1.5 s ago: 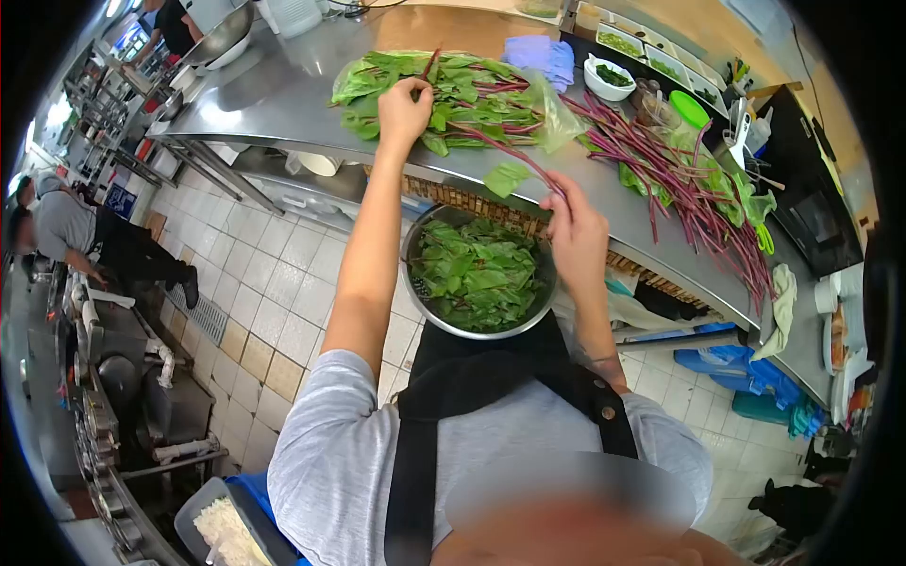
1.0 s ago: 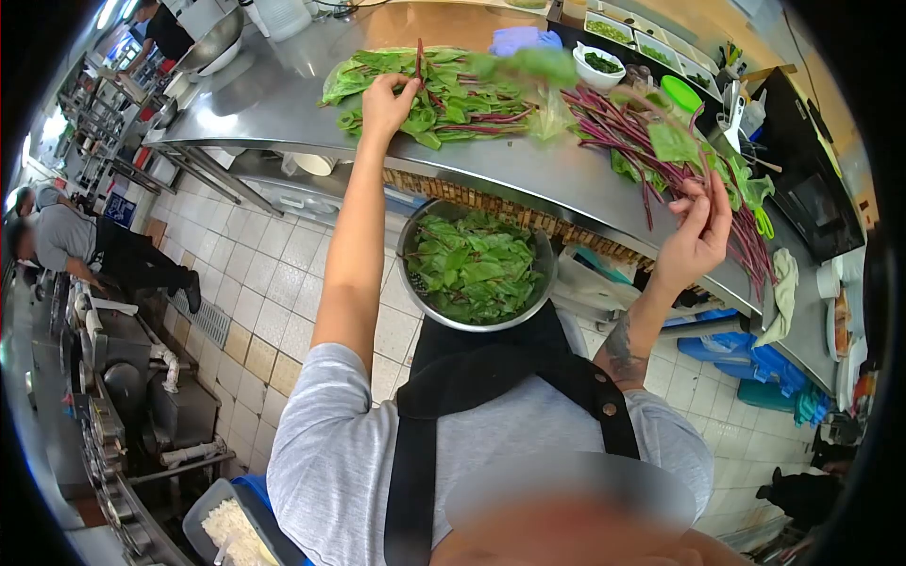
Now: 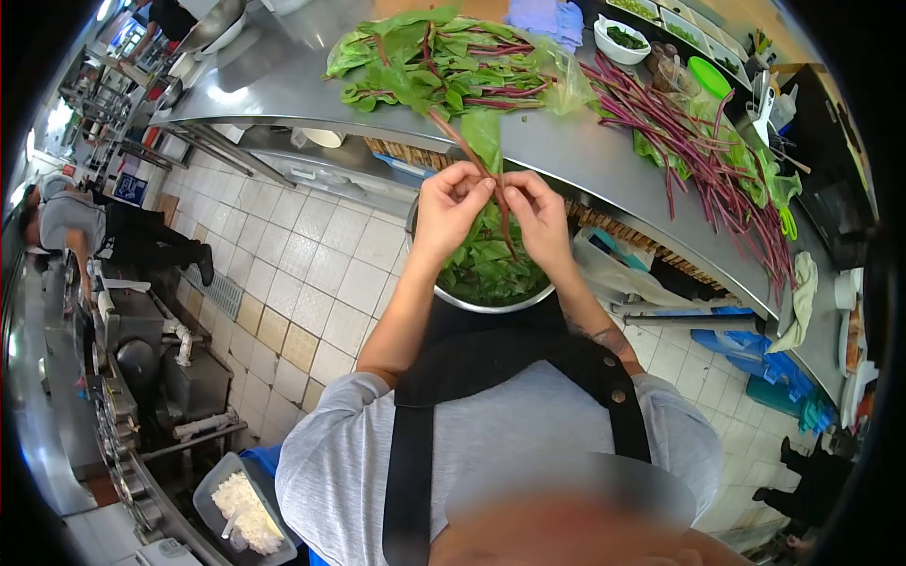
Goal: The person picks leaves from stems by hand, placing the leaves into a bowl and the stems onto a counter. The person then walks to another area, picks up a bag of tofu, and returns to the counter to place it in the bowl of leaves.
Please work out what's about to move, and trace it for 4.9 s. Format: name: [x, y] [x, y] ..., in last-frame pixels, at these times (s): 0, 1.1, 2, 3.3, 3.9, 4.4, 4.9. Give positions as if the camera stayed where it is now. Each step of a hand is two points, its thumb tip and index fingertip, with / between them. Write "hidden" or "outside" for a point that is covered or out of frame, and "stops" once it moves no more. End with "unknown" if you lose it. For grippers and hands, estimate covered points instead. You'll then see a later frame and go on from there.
purple leafy stem: [467, 150] [379, 139] [404, 153] [413, 152] [473, 192] [464, 228] [453, 216]
handful of green leaves: hidden [505, 226] [538, 256] [481, 249] [543, 165] [524, 187] [552, 188]
left hand: [488, 180]/[489, 181] [448, 164]/[441, 178] [407, 161]/[439, 166] [421, 174]/[442, 189] [462, 209]/[479, 224] [448, 178]/[462, 191] [459, 184]/[475, 207]
right hand: [506, 191]/[501, 183] [481, 217]/[485, 192] [490, 246]/[482, 253] [477, 226]/[477, 215] [485, 163]/[479, 150] [480, 190]/[477, 178] [500, 184]/[490, 178]

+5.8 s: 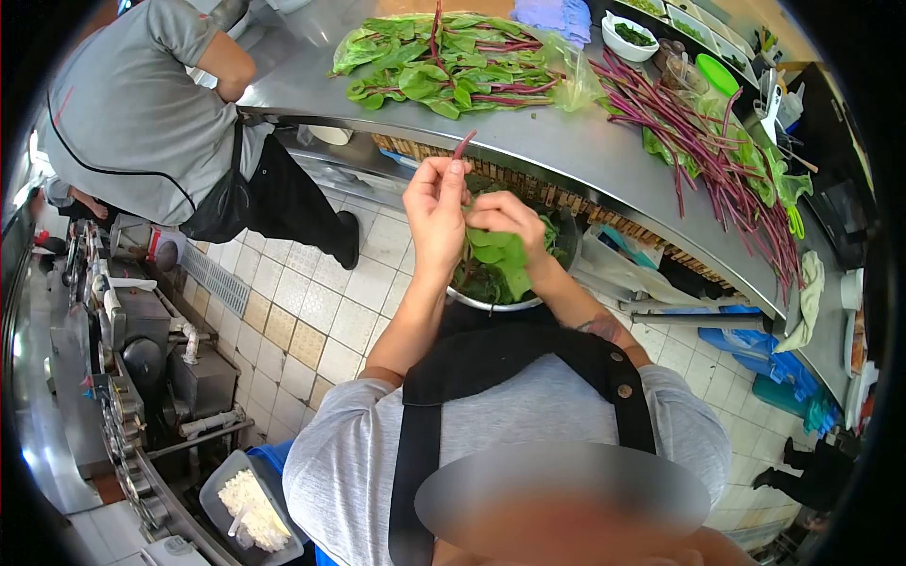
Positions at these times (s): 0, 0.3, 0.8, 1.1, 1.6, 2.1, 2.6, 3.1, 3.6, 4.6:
purple leafy stem: [450, 184] [426, 166] [596, 144] [713, 100] hidden hidden hidden hidden hidden hidden
purple leafy stem: [437, 37] [437, 37] [437, 37] [439, 29] outside [530, 98] [510, 128] [457, 171] [435, 175] [485, 156]
handful of green leaves: [501, 255] [499, 234] hidden hidden hidden hidden hidden hidden hidden hidden
handful of green leaves: hidden hidden hidden hidden hidden hidden hidden [524, 161] [493, 195] [511, 146]
left hand: [452, 161]/[460, 169] [432, 156]/[435, 157] [442, 23]/[453, 16] [410, 30]/[438, 23] outside [491, 148]/[473, 134] [488, 165]/[468, 138] [433, 138]/[450, 133] [411, 126]/[444, 112] [494, 175]/[488, 163]
right hand: [471, 225]/[470, 214] [507, 257]/[513, 214] [626, 193]/[628, 158] [739, 134]/[738, 112] [686, 148]/[692, 118] [512, 148]/[521, 103] [503, 166]/[510, 141] [495, 196]/[493, 171] [487, 217]/[478, 216] [503, 176]/[512, 151]

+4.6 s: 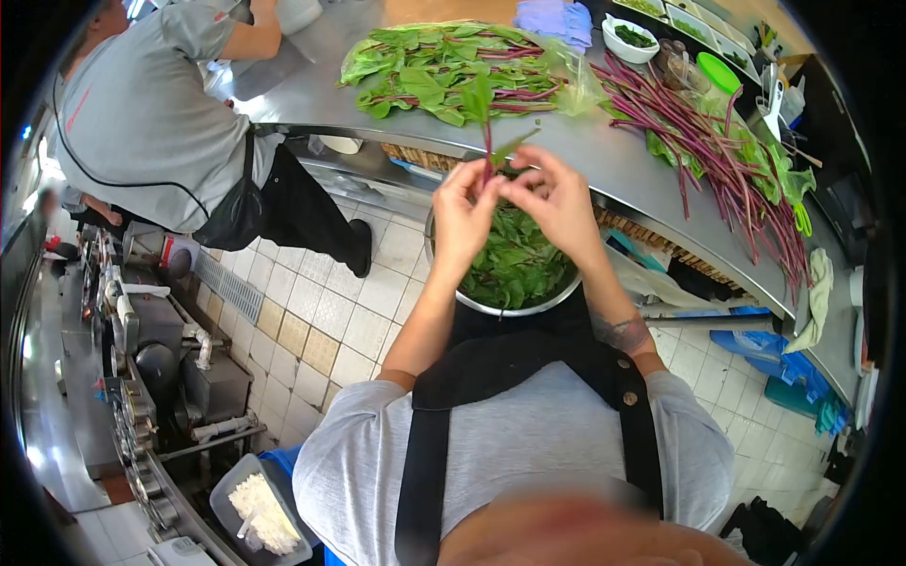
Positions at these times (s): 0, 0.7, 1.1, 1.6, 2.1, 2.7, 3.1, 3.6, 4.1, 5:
purple leafy stem: [488, 163] [453, 158] [477, 212] [493, 204] [571, 104] hidden hidden hidden hidden hidden
purple leafy stem: hidden hidden hidden hidden hidden [520, 54] [509, 53] outside [390, 31] [336, 37]
handful of green leaves: [514, 153] [505, 243] hidden hidden hidden hidden hidden hidden hidden hidden
left hand: [499, 182]/[493, 170] [456, 169]/[468, 167] [483, 215]/[482, 204] [499, 210]/[503, 195] [572, 108]/[586, 89] [547, 89]/[549, 80] [507, 59]/[516, 53] outside outside [319, 63]/[302, 74]
right hand: [507, 182]/[516, 158] [511, 253]/[502, 234] [514, 208]/[507, 188] [523, 198]/[525, 193] [513, 247]/[508, 215] [512, 276]/[499, 246] [507, 283]/[494, 255] [498, 277]/[486, 251] [441, 91]/[434, 58] [493, 38]/[523, 58]

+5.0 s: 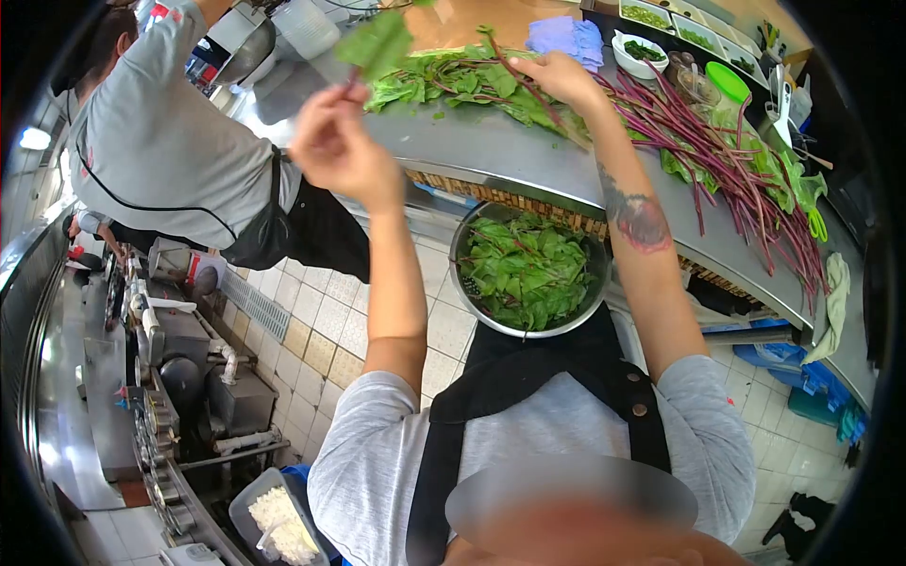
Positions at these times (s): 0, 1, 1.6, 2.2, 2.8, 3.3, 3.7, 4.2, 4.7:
purple leafy stem: [357, 74] [472, 138] [462, 161] [504, 202] [495, 195] [531, 207] [501, 194] [511, 203] [510, 220]
handful of green leaves: hidden [525, 231] [577, 246] [567, 205] [546, 252] [593, 162] [541, 224] [574, 237] [549, 228]
left hand: [342, 99]/[326, 110] [485, 196]/[497, 198] [469, 192]/[484, 205] [495, 205]/[518, 210] [485, 201]/[504, 214] [517, 226]/[531, 245] [497, 197]/[513, 202] [501, 198]/[516, 222] [507, 226]/[507, 222]
right hand: [507, 64]/[538, 83] [509, 220]/[520, 213] [538, 231]/[553, 219] [521, 197]/[532, 189] [518, 249]/[518, 235] [556, 164]/[552, 152] [520, 222]/[525, 202] [520, 228]/[541, 227] [546, 221]/[528, 189]

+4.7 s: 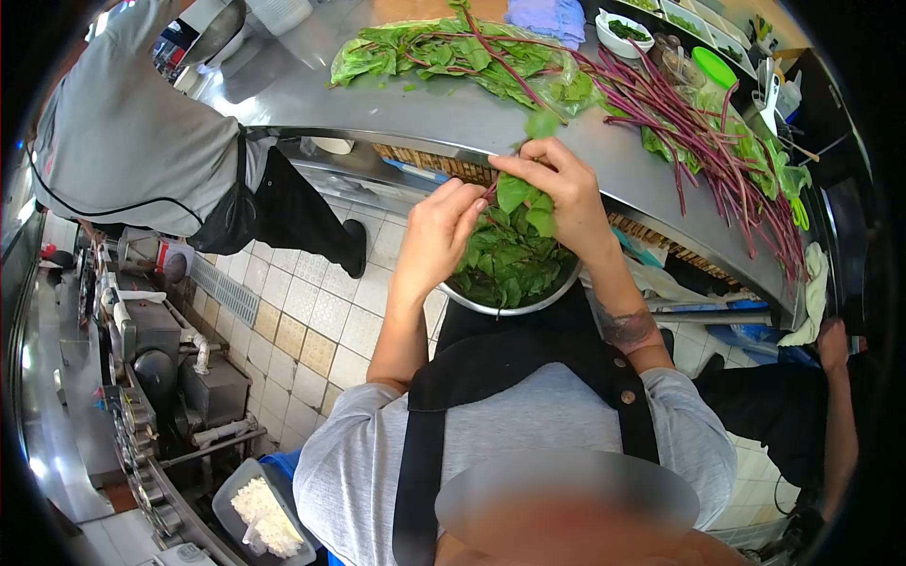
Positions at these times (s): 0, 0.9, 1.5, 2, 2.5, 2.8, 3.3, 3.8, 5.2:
purple leafy stem: [484, 194] [395, 134] hidden hidden hidden hidden hidden hidden hidden
purple leafy stem: [510, 71] [510, 71] [498, 52] [485, 23] [484, 81] [412, 123] [496, 99] [447, 122] [384, 140]
handful of green leaves: [525, 202] [566, 220] [528, 238] hidden hidden hidden hidden hidden hidden
handful of green leaves: hidden hidden hidden hidden hidden [517, 234] [555, 131] [585, 185] [520, 257]
left hand: [481, 200]/[480, 196] [393, 146]/[400, 150] [589, 60]/[561, 30] [473, 64]/[470, 64] [495, 128]/[492, 122] [404, 125]/[409, 122] [495, 144]/[499, 140] [464, 128]/[478, 132] [379, 131]/[397, 127]
right hand: [523, 195]/[504, 161] [569, 217]/[568, 195] [524, 300]/[506, 239] [518, 287]/[505, 236] [507, 185]/[511, 162] [500, 232]/[503, 222] [508, 167]/[517, 145] [518, 191]/[530, 180] [522, 259]/[518, 241]

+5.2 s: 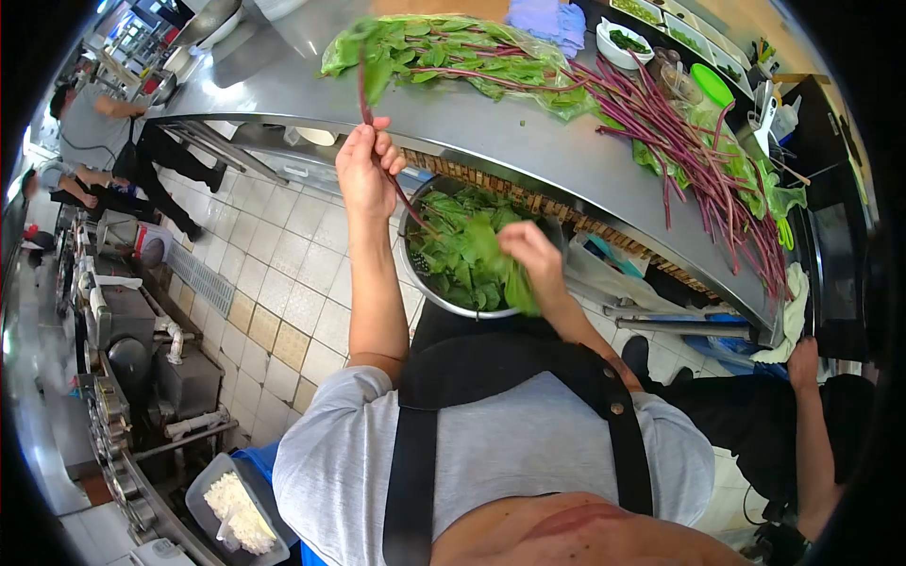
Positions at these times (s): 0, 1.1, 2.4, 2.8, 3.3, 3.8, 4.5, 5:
purple leafy stem: [371, 134] [498, 180] [486, 186] [489, 188] [490, 190] [493, 190] [523, 213] [551, 138]
handful of green leaves: [503, 262] [548, 193] hidden hidden hidden hidden hidden hidden
left hand: [366, 126]/[386, 122] [496, 181]/[508, 198] [457, 204]/[460, 213] [461, 204]/[467, 214] [462, 207]/[466, 219] [472, 205]/[472, 213] [521, 224]/[521, 211] [544, 150]/[549, 130]
right hand: [504, 264]/[501, 246] [511, 181]/[514, 179] [557, 164]/[568, 136] [558, 164]/[561, 151] [603, 145]/[596, 143] [681, 134]/[706, 116] [547, 198]/[546, 192] [507, 242]/[504, 202]

